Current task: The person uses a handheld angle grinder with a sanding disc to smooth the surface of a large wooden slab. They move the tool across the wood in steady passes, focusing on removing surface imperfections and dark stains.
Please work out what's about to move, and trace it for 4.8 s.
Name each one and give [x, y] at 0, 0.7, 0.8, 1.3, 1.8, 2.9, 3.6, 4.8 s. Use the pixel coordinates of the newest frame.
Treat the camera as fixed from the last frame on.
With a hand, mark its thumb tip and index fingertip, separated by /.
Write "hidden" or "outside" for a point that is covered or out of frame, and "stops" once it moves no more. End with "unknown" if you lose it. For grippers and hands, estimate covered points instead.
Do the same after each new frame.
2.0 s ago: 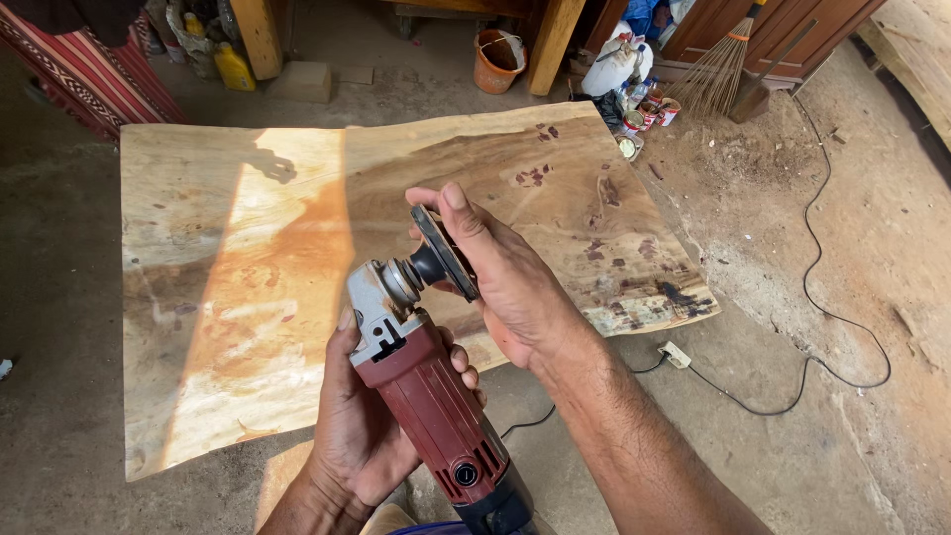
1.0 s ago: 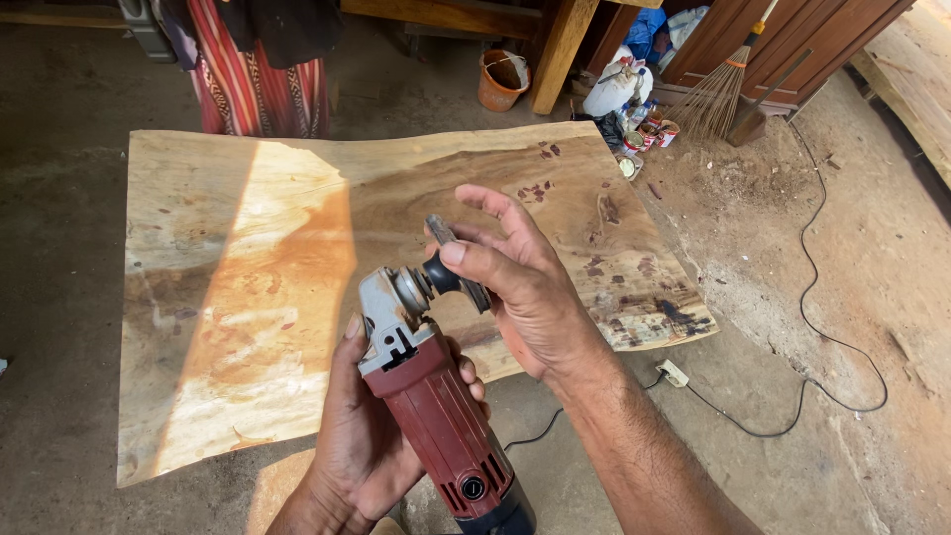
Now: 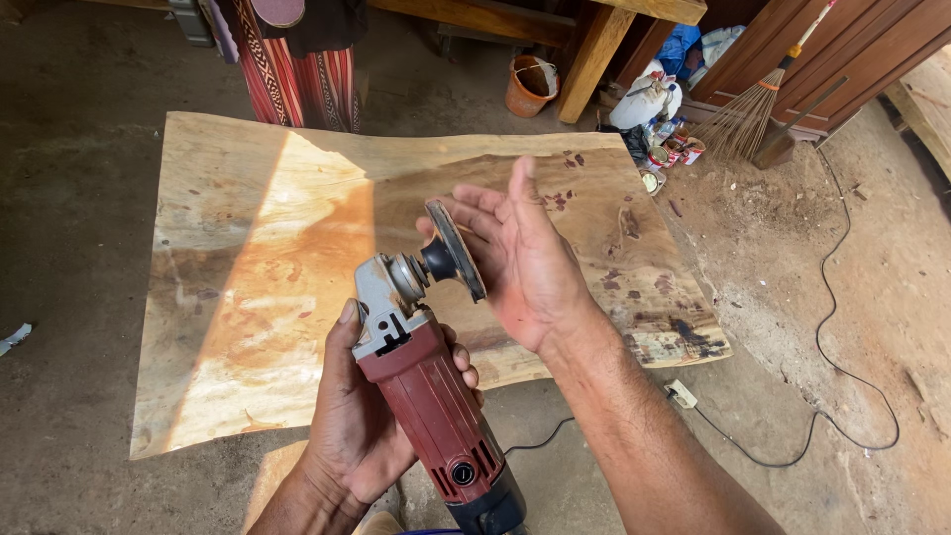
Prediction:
maroon angle grinder: [425, 398] [403, 388] [397, 386] [356, 410] [320, 501] [290, 488] [344, 426] [421, 380]
dark worn sanding disc: [453, 251] [414, 247] [410, 252] [442, 203] [406, 293] [406, 293] hidden hidden
reddish sanding disc with black and tan backing: [278, 9] [278, 9] [278, 9] [278, 9] [278, 9] [174, 331] [253, 296] [413, 230]
left hand: [348, 304]/[446, 331] [295, 297]/[414, 309] [287, 300]/[395, 311] [222, 352]/[349, 336] [140, 528]/[284, 433] [107, 485]/[251, 412] [207, 371]/[332, 346] [325, 295]/[422, 306]
right hand: [537, 162]/[452, 191] [425, 180]/[413, 146] [402, 192]/[384, 173] [479, 187]/[473, 171] [389, 212]/[396, 214] [249, 261]/[221, 252] [308, 252]/[283, 253] [420, 190]/[402, 175]

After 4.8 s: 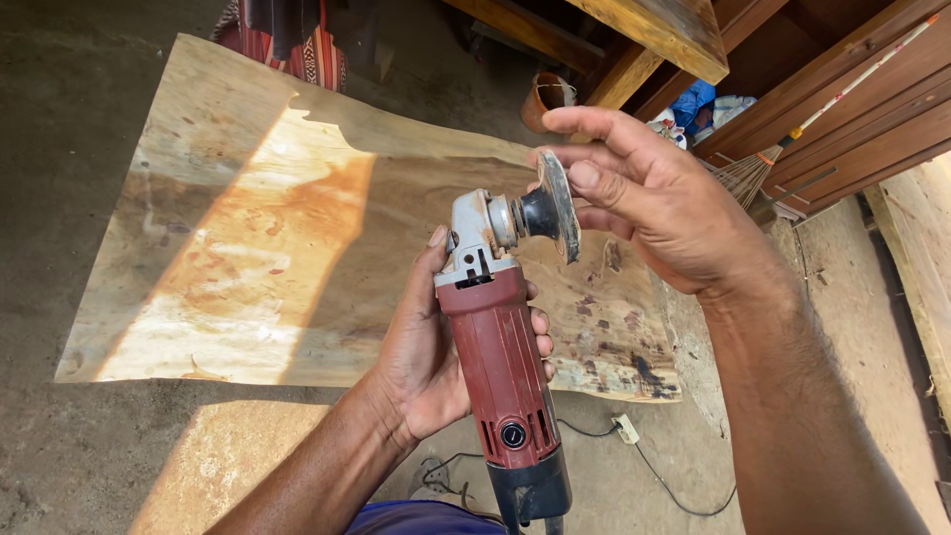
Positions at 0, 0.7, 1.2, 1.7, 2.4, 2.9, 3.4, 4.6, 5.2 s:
maroon angle grinder: [496, 354] [503, 349] [523, 367] [546, 397] [647, 448] [724, 474] [736, 389] [760, 311] [772, 300]
reddish sanding disc with black and tan backing: [556, 207] [570, 204] [610, 230] [635, 272] [777, 356] [827, 396] [818, 321] [791, 243] [782, 249]
left hand: [428, 233]/[524, 282] [444, 224]/[539, 282] [493, 240]/[562, 296] [532, 270]/[582, 331] [667, 319]/[693, 395] [759, 365]/[740, 419] [776, 347]/[731, 354] [729, 314]/[693, 349] [654, 445]/[637, 457]
right hand: [582, 171]/[553, 148] [604, 195]/[577, 132] [677, 229]/[601, 159] [705, 268]/[639, 216] [817, 349]/[769, 300] [888, 369]/[791, 348] [724, 414]/[727, 388] [754, 308]/[738, 317] [767, 301]/[747, 305]

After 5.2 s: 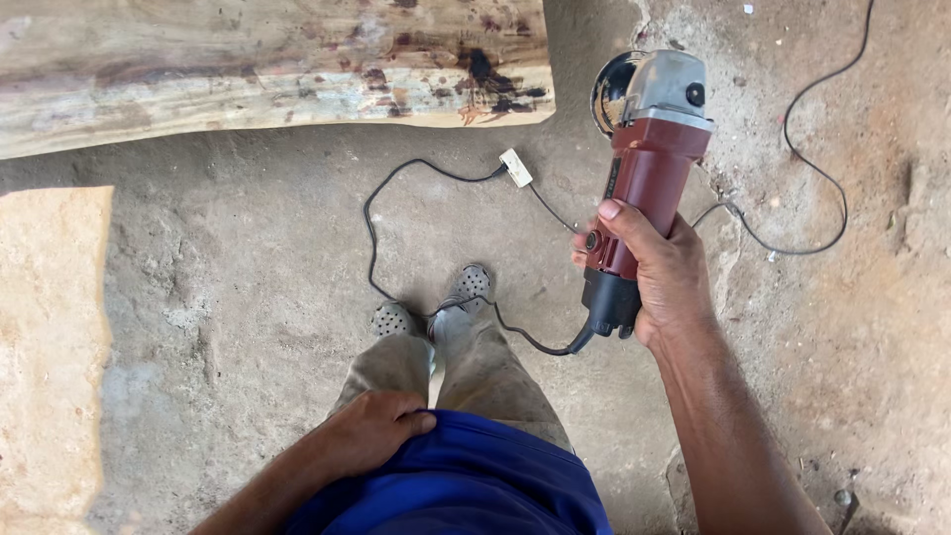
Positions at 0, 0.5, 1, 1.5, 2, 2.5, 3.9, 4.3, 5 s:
maroon angle grinder: [642, 196] [600, 188] [603, 176] [588, 182] [592, 131] [590, 142] [574, 135] [604, 117] [644, 86]
reddish sanding disc with black and tan backing: [615, 94] [571, 106] [573, 102] [572, 109] [585, 76] hidden hidden hidden [611, 28]
left hand: [431, 423]/[421, 429] [423, 448]/[419, 464] [484, 273]/[472, 279] [572, 270]/[545, 197] [558, 237]/[537, 158] [560, 196]/[559, 159] unknown
right hand: [605, 209]/[610, 204] [568, 198]/[577, 205] [569, 187]/[581, 191] [563, 181]/[566, 189] [569, 130]/[572, 143] [601, 115]/[588, 128] [574, 107]/[578, 122] [593, 101]/[600, 112] [617, 72]/[633, 92]

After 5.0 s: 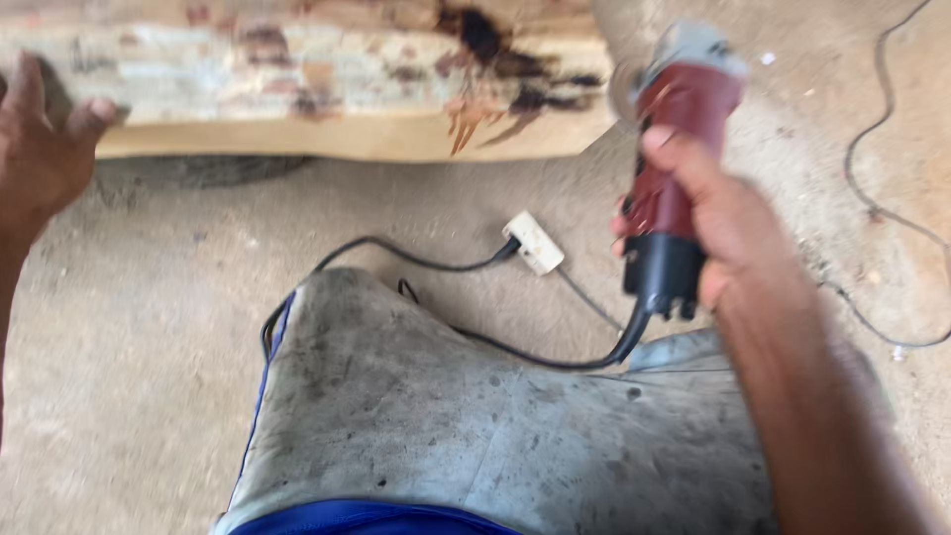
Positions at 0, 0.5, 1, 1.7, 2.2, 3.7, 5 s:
maroon angle grinder: [676, 166] [665, 172] [666, 164] [632, 160] [688, 160] [682, 165] [667, 166]
reddish sanding disc with black and tan backing: [627, 92] [617, 105] [613, 103] [572, 93] [633, 96] [627, 102] [611, 103]
left hand: [116, 111]/[75, 99] [610, 152]/[635, 209] [680, 125]/[677, 172] [642, 116]/[646, 155] [705, 112]/[685, 171] [698, 121]/[678, 174] [683, 125]/[682, 167]
right hand: [649, 148]/[646, 174] [644, 153]/[629, 177] [643, 141]/[631, 161] [600, 133]/[589, 159] [658, 129]/[646, 150] [657, 137]/[643, 159] [641, 141]/[631, 165]

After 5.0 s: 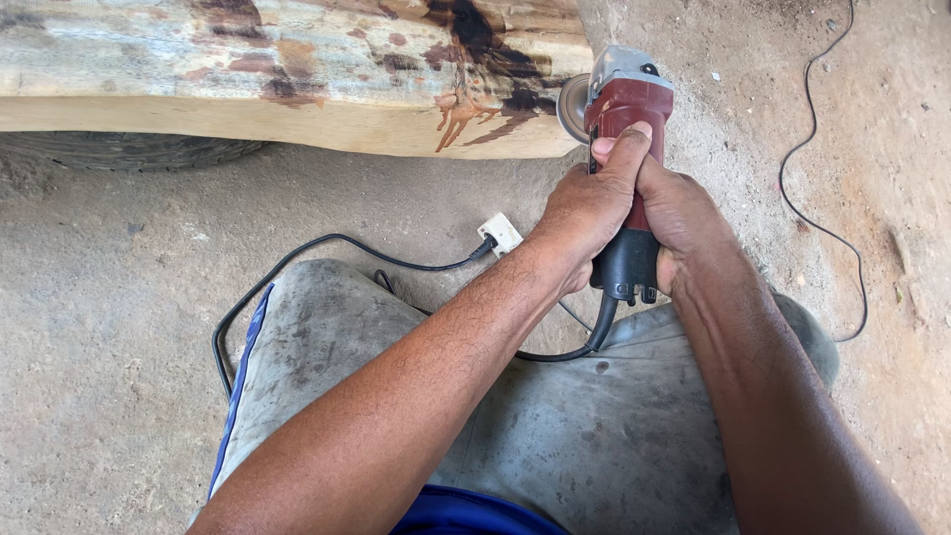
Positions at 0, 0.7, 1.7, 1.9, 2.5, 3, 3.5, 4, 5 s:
maroon angle grinder: [627, 166] [643, 163] [612, 156] [607, 154] [616, 150] [606, 148] [599, 144] [681, 150] [636, 128]
reddish sanding disc with black and tan backing: [576, 107] [593, 107] [557, 99] [550, 99] [565, 96] [551, 93] [541, 81] [633, 98] [578, 81]
left hand: [642, 128]/[637, 171] [659, 116]/[644, 181] [627, 114]/[621, 167] [618, 112]/[615, 167] [633, 102]/[630, 168] [619, 102]/[617, 169] [607, 103]/[610, 168] [702, 103]/[681, 171] [650, 77]/[642, 156]
right hand: [606, 140]/[594, 166] [618, 133]/[609, 152] [585, 129]/[574, 157] [577, 128]/[566, 157] [587, 119]/[579, 143] [578, 121]/[569, 145] [570, 123]/[567, 152] [661, 121]/[651, 141] [608, 98]/[597, 123]

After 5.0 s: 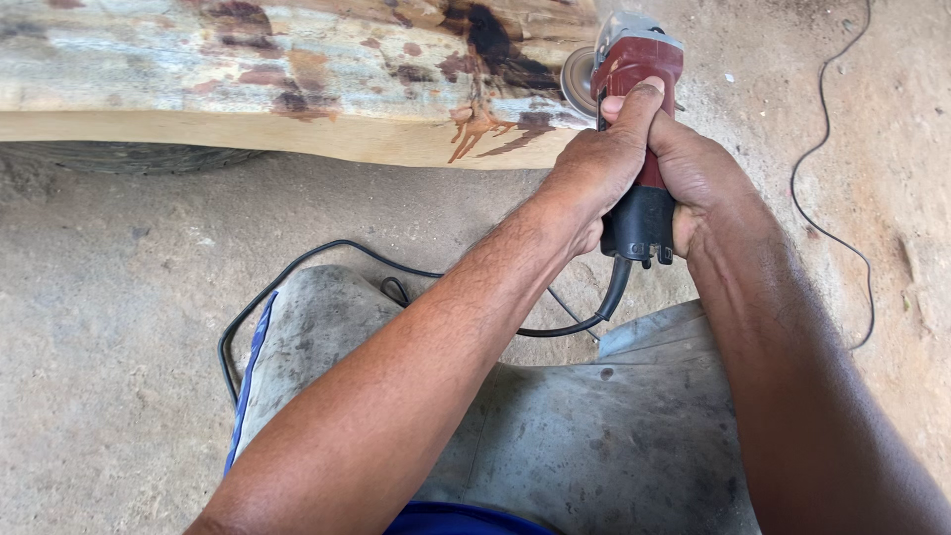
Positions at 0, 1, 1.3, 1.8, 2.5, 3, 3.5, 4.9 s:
maroon angle grinder: [640, 129] [704, 166] [670, 164] [662, 158] [694, 176] [626, 162] [684, 179] [664, 138]
reddish sanding disc with black and tan backing: [582, 82] [652, 115] [615, 109] [612, 98] [645, 121] [574, 98] [643, 125] [610, 91]
left hand: [655, 78]/[647, 157] [730, 120]/[703, 189] [690, 120]/[673, 183] [683, 115]/[669, 184] [718, 136]/[691, 200] [638, 119]/[632, 180] [711, 132]/[679, 201] [686, 88]/[667, 170]
right hand: [613, 99]/[601, 124] [685, 138]/[664, 163] [650, 134]/[632, 159] [640, 128]/[623, 156] [675, 148]/[657, 167] [599, 138]/[591, 166] [666, 146]/[649, 166] [645, 107]/[630, 131]

